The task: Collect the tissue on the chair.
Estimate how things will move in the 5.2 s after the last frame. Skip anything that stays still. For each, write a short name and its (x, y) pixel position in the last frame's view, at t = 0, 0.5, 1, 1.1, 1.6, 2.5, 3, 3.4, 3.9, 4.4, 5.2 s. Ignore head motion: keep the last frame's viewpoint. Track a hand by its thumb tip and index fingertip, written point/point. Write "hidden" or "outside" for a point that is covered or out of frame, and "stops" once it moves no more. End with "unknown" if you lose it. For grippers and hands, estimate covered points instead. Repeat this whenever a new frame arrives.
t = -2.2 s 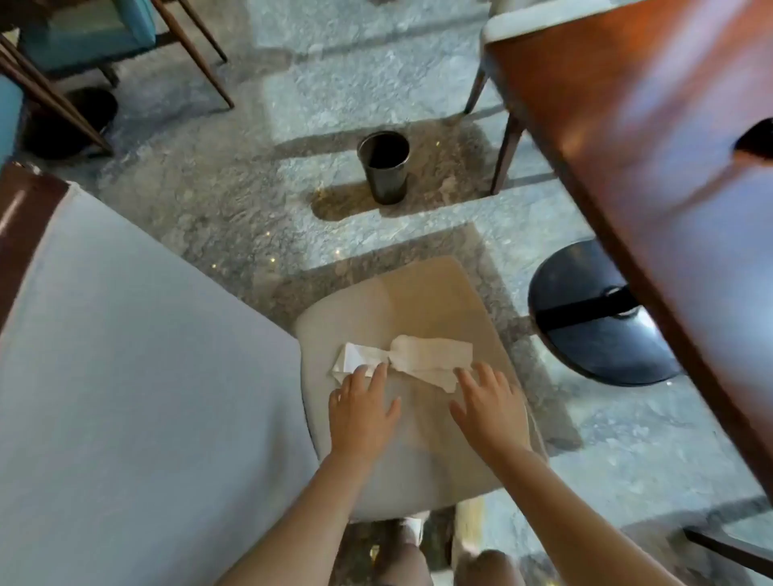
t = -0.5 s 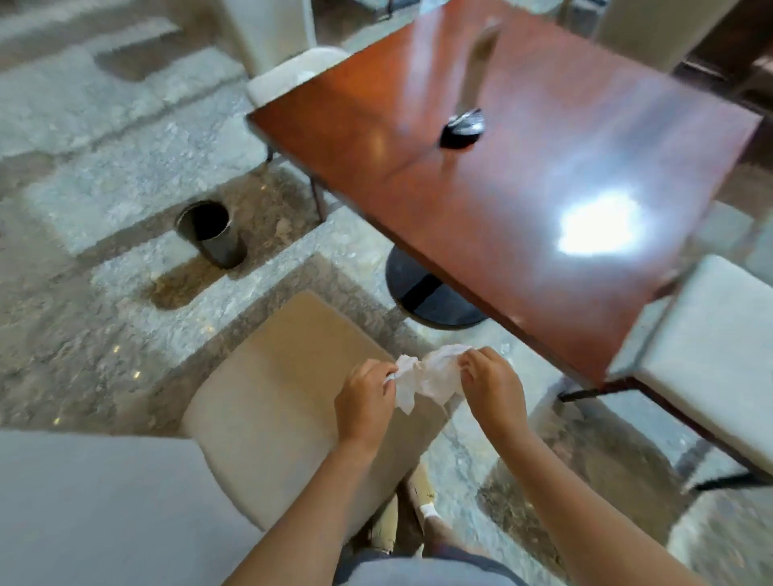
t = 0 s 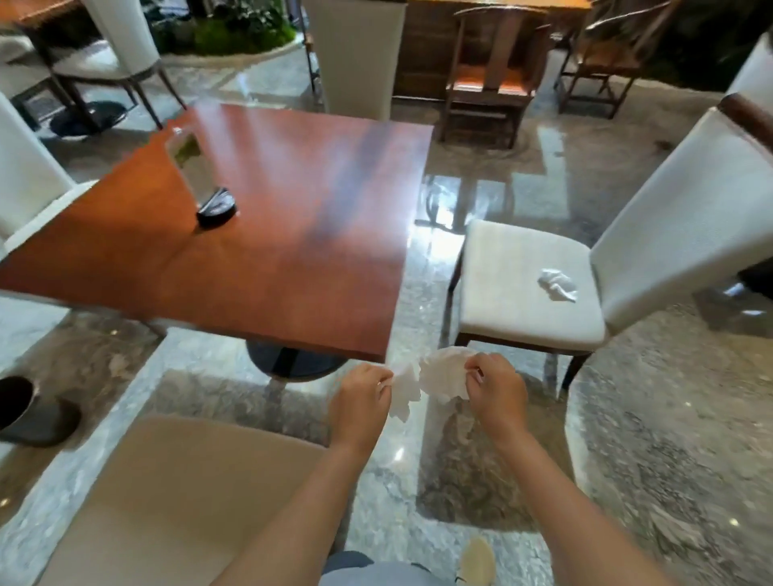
white tissue: (402, 390) (559, 349) (576, 251) (580, 239) (567, 231) (568, 246) (536, 272) (539, 272) (609, 250) outside outside
white tissue: (444, 373) (601, 324) (581, 237) (578, 230) hidden hidden hidden hidden hidden hidden hidden
crumpled white tissue: (558, 285) (558, 285) (558, 285) (558, 285) (558, 285) (558, 285) (549, 281) (553, 281) (632, 266) outside outside
left hand: (386, 381)/(391, 376) (533, 342)/(537, 339) (564, 245)/(570, 253) (563, 228)/(577, 237) (562, 243)/(556, 243) (561, 256)/(558, 259) (525, 281)/(526, 281) (527, 282)/(529, 280) (593, 261)/(590, 267) (747, 306)/(741, 309) outside
right hand: (475, 373)/(468, 371) (620, 324)/(614, 320) (592, 251)/(587, 247) (585, 245)/(583, 241) (576, 233)/(571, 229) (566, 253)/(570, 239) (560, 286)/(549, 272) (559, 280)/(562, 282) (646, 268)/(643, 259) outside outside

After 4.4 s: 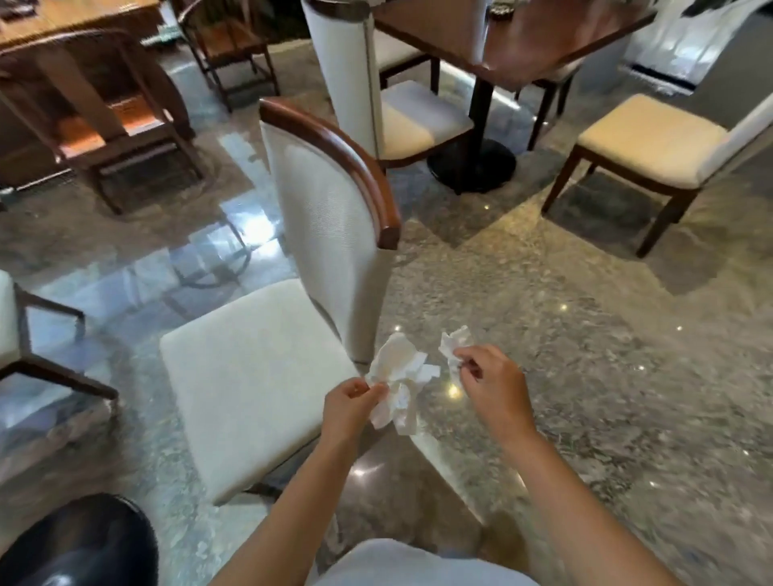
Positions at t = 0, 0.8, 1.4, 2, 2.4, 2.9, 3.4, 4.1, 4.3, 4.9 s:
white tissue: (399, 382) (505, 210) (443, 119) (343, 109) (239, 88) (134, 89) (43, 117) outside outside outside
crumpled white tissue: (455, 349) (542, 206) (461, 112) (345, 97) (249, 78) (130, 80) (29, 107) outside outside hidden
left hand: (386, 386)/(382, 395) (502, 222)/(500, 224) (440, 128)/(441, 126) (344, 115)/(346, 115) (244, 96)/(243, 94) (136, 96)/(136, 91) (51, 123)/(51, 119) outside outside outside
right hand: (465, 367)/(455, 353) (568, 201)/(557, 195) (478, 103)/(471, 97) (358, 85)/(351, 83) (262, 65)/(255, 62) (137, 67)/(129, 67) (41, 92)/(34, 94) outside outside outside

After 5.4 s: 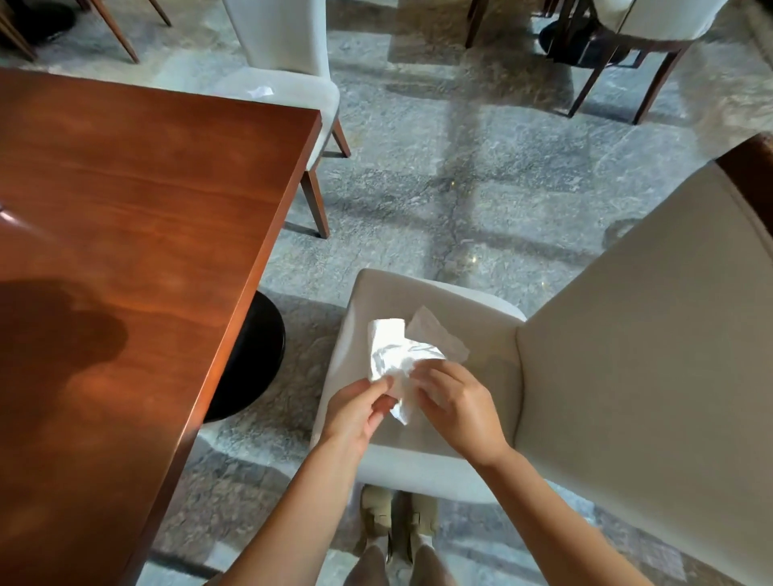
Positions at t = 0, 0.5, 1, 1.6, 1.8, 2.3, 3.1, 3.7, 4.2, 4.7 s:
white tissue: (396, 360) (378, 374) (387, 382) (405, 460) (436, 562) outside outside outside outside (630, 38)
white tissue: (436, 335) (424, 329) (437, 344) (482, 430) (532, 537) outside outside outside outside (653, 31)
left hand: (391, 385)/(392, 379) (367, 387)/(368, 386) (375, 395)/(376, 392) (386, 477)/(388, 470) (410, 575)/(411, 568) outside outside outside outside (627, 50)/(628, 47)
right hand: (418, 388)/(413, 376) (451, 363)/(429, 339) (444, 360)/(441, 351) (490, 467)/(486, 453) (536, 585)/(533, 570) outside outside outside outside (675, 24)/(667, 16)

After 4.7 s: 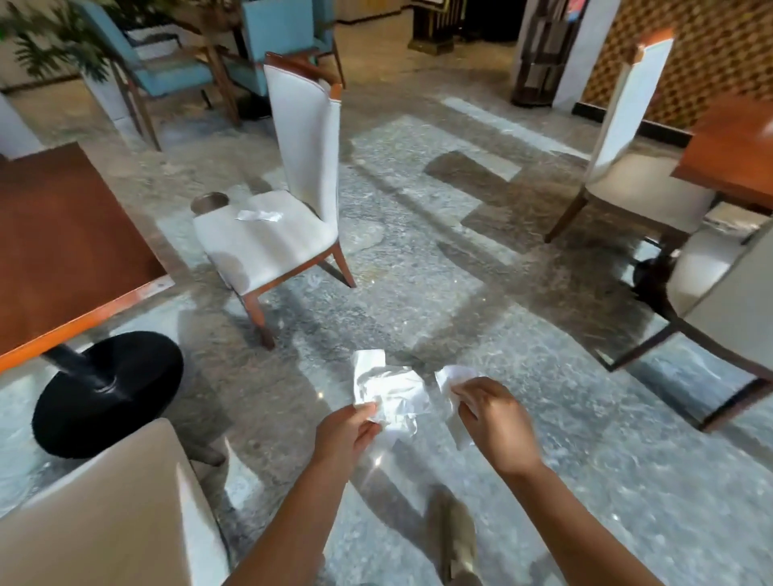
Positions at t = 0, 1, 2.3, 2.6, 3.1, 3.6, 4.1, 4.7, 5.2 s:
white tissue: (390, 390) (271, 218) (235, 219) (239, 222) (235, 203) (253, 175) (331, 161) (407, 138) (394, 96)
white tissue: (454, 394) (309, 191) (254, 212) (253, 215) (251, 190) (271, 150) (353, 140) (427, 113) (413, 72)
white tissue: (258, 216) (258, 216) (240, 210) (243, 212) hidden hidden hidden hidden hidden
left hand: (377, 403)/(376, 400) (263, 216)/(263, 220) (232, 223)/(234, 223) (236, 227)/(237, 226) (232, 206)/(233, 208) (249, 179)/(250, 180) (322, 165)/(323, 164) (402, 139)/(403, 140) (391, 95)/(391, 95)
right hand: (463, 406)/(452, 392) (312, 192)/(305, 189) (266, 216)/(255, 213) (268, 218)/(260, 218) (254, 189)/(250, 186) (284, 158)/(281, 154) (360, 144)/(358, 144) (436, 116)/(432, 119) (420, 74)/(417, 73)

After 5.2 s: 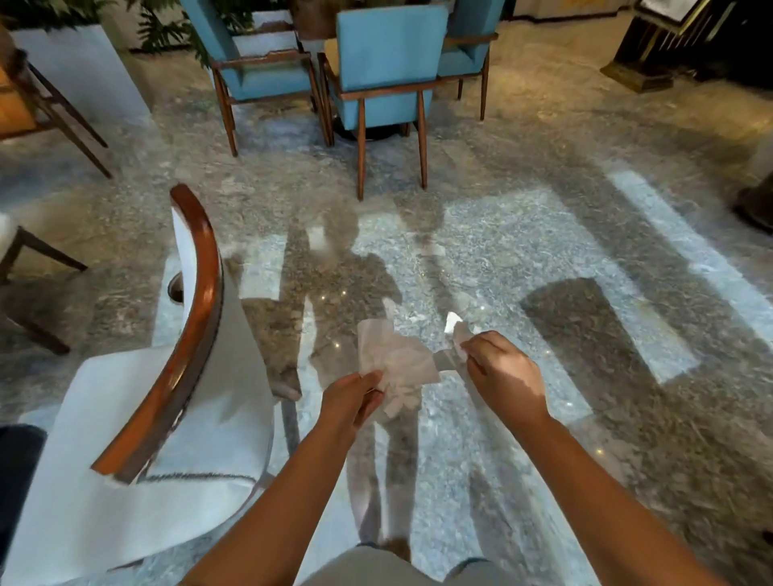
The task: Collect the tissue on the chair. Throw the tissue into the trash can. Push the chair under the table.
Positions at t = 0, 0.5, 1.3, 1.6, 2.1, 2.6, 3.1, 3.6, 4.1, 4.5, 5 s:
white tissue: (394, 365) (384, 248) (275, 180) (240, 182) (174, 198) (179, 263) (198, 298) (206, 293) stops
white tissue: (455, 340) (432, 200) (297, 131) (252, 134) (166, 156) (164, 236) (191, 274) hidden hidden hidden hidden
left hand: (380, 370)/(379, 372) (385, 251)/(388, 250) (272, 172)/(273, 174) (233, 170)/(233, 171) (171, 186)/(172, 187) (172, 254)/(171, 253) (191, 288)/(189, 294) (157, 246)/(151, 253) (102, 160)/(85, 169) (86, 144)/(72, 152) (161, 152)/(146, 151)
right hand: (471, 352)/(464, 346) (448, 207)/(441, 203) (305, 130)/(296, 127) (256, 131)/(249, 129) (180, 154)/(173, 155) (171, 234)/(167, 236) (193, 275)/(190, 277) (160, 234)/(156, 237) (103, 151)/(93, 155) (86, 130)/(73, 133) (142, 119)/(128, 122)

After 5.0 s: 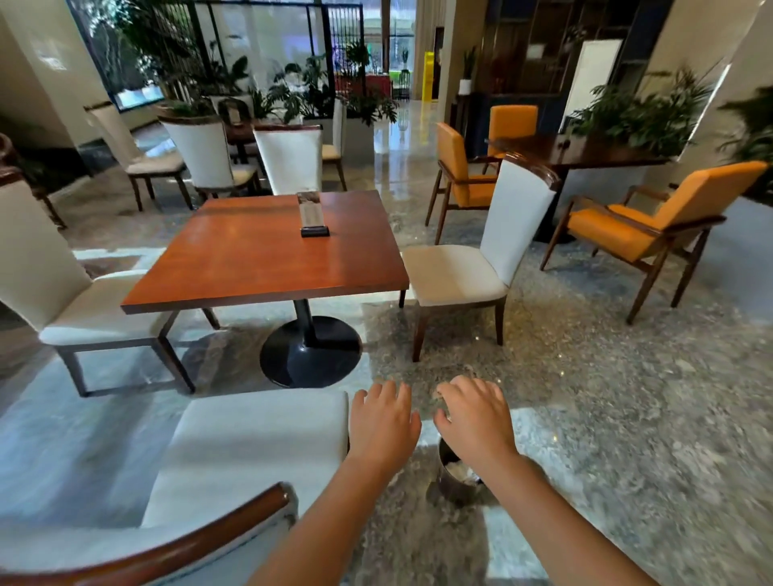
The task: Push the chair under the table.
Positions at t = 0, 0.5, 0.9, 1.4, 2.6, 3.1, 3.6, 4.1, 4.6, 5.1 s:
white chair with wooden trim: (230, 507) (230, 507) (230, 507) (204, 541) (256, 421) (268, 387) (268, 372) (264, 371) (250, 368) (250, 368)
left hand: (412, 435)/(399, 418) outside/(203, 576) outside outside (146, 403)/(150, 375) (171, 358)/(176, 336) (175, 339)/(179, 318) (177, 332)/(184, 312) (271, 325)/(270, 320) (485, 350)/(477, 332)
right hand: (436, 402)/(435, 386) (281, 567)/(278, 522) outside/(75, 555) outside/(97, 572) (222, 387)/(228, 367) (239, 332)/(244, 319) (238, 318)/(243, 307) (235, 321)/(240, 306) (303, 327)/(314, 322) (525, 357)/(530, 344)

